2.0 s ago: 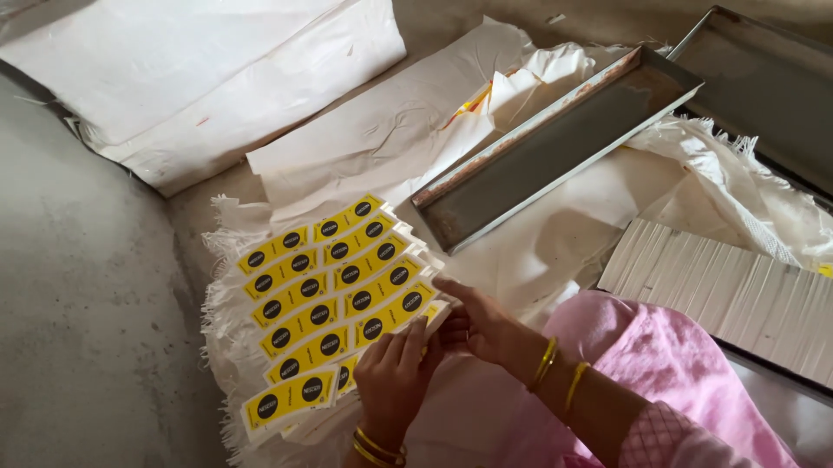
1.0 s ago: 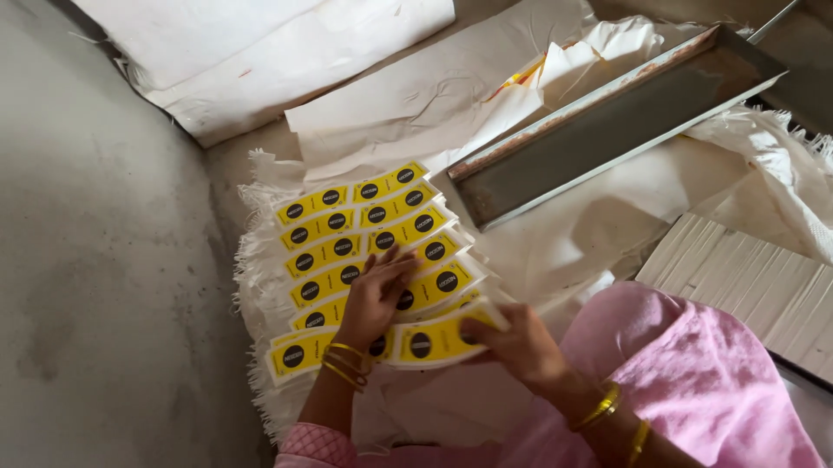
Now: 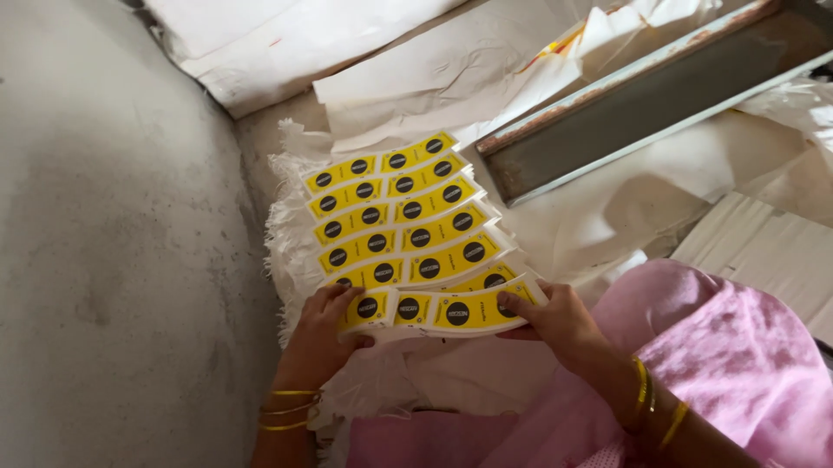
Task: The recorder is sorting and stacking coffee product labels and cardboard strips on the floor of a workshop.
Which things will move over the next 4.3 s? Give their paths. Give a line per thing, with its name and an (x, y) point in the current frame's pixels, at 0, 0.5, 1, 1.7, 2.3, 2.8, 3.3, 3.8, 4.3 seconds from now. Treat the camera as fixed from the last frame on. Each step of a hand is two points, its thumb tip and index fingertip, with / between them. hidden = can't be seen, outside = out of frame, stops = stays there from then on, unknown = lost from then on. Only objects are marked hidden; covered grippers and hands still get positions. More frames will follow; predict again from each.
bundle of yellow coffee labels: (462, 311) (451, 292) (470, 306) outside outside outside outside outside outside
left hand: (373, 341)/(358, 289) (401, 336)/(393, 281) (408, 334)/(397, 289) outside outside (674, 407)/(686, 406) outside outside (750, 456)/outside
right hand: (505, 293)/(500, 294) (491, 302)/(478, 288) (455, 316)/(453, 286) outside outside outside outside outside outside/(774, 433)

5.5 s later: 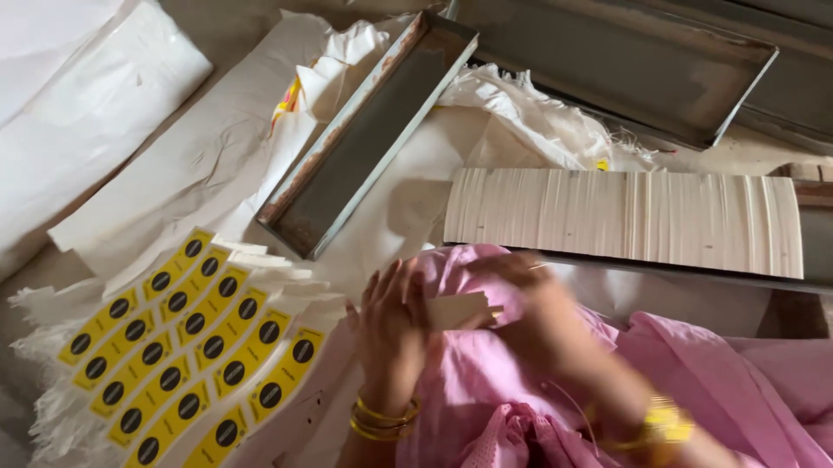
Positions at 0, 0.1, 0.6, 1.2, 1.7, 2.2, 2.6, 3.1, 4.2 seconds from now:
bundle of yellow coffee labels: (445, 312) (449, 316) (438, 323) (455, 301) (445, 303) (455, 308) (460, 312) (476, 314) (788, 202)
left hand: (421, 278)/(414, 265) (418, 277)/(414, 263) (409, 279)/(406, 254) (405, 317)/(414, 284) (359, 315)/(368, 279) (349, 339)/(363, 288) (366, 322)/(384, 277) (391, 258)/(416, 219) (612, 209)/(651, 146)
right hand: (467, 329)/(472, 277) (548, 276)/(528, 240) (431, 359)/(435, 280) (475, 319)/(483, 278) (440, 327)/(446, 272) (441, 334)/(453, 281) (441, 334)/(451, 284) (445, 334)/(454, 289) (756, 207)/(766, 198)

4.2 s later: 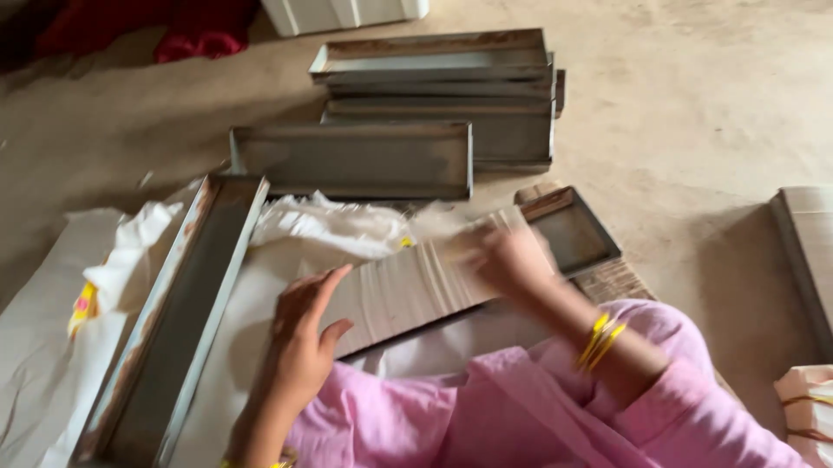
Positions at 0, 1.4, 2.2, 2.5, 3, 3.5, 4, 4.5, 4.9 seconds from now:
bundle of yellow coffee labels: (488, 244) (550, 220) (556, 220) (559, 224) hidden hidden hidden hidden hidden
left hand: (348, 323)/(342, 270) (595, 255)/(557, 197) (585, 254)/(547, 196) (581, 259)/(543, 207) (295, 358)/(274, 339) outside outside outside outside
right hand: (471, 257)/(477, 245) (548, 186)/(553, 194) (546, 201)/(552, 223) (542, 209)/(540, 206) unknown

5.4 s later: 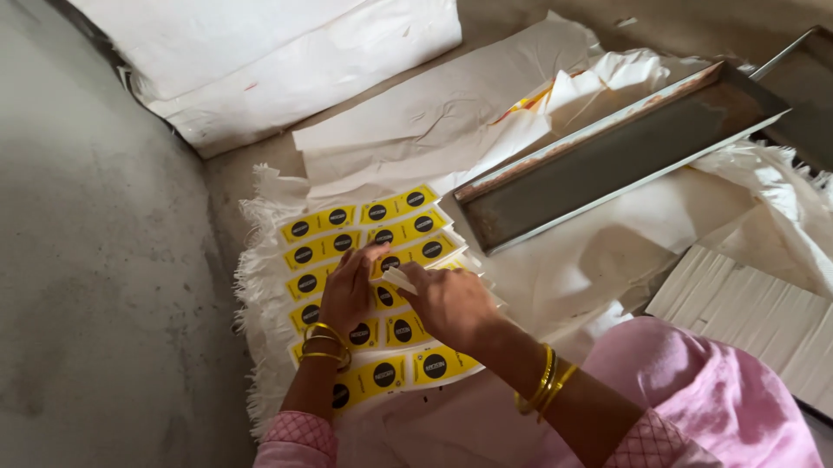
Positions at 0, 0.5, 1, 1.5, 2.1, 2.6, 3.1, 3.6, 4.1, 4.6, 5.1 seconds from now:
bundle of yellow coffee labels: (414, 278) (428, 279) (431, 280) (427, 272) (651, 406) (734, 455) outside outside (716, 448) (667, 428) (691, 437)
left hand: (365, 258)/(383, 247) (365, 270)/(376, 237) (362, 269)/(361, 245) (362, 271)/(357, 247) (436, 304)/(433, 276) (734, 465)/(723, 455) (806, 456)/(781, 437) outside outside/(801, 454) (548, 425)/(564, 374) (598, 443)/(586, 379)
right hand: (409, 292)/(410, 273) (431, 291)/(429, 277) (430, 266)/(463, 260) (413, 265)/(424, 253) (626, 339)/(646, 322) outside/(808, 409) outside outside outside/(721, 426) (703, 462)/(689, 397) (699, 465)/(691, 403)

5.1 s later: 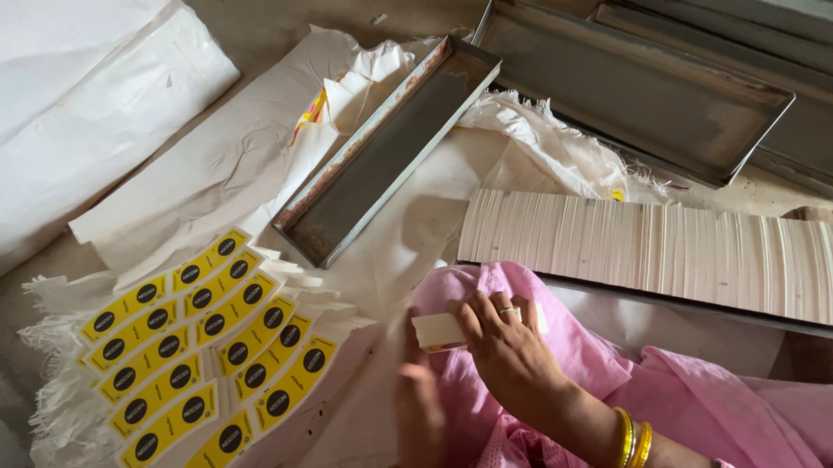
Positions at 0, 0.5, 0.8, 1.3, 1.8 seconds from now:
bundle of yellow coffee labels: (466, 326) (483, 326) (484, 325) (491, 323) outside
left hand: (408, 366)/(397, 321) (462, 284)/(441, 259) (457, 284)/(446, 267) (457, 330)/(467, 298) (716, 235)/(781, 183)
right hand: (481, 344)/(458, 302) (496, 337)/(482, 313) (509, 315)/(489, 290) (512, 344)/(514, 295) outside

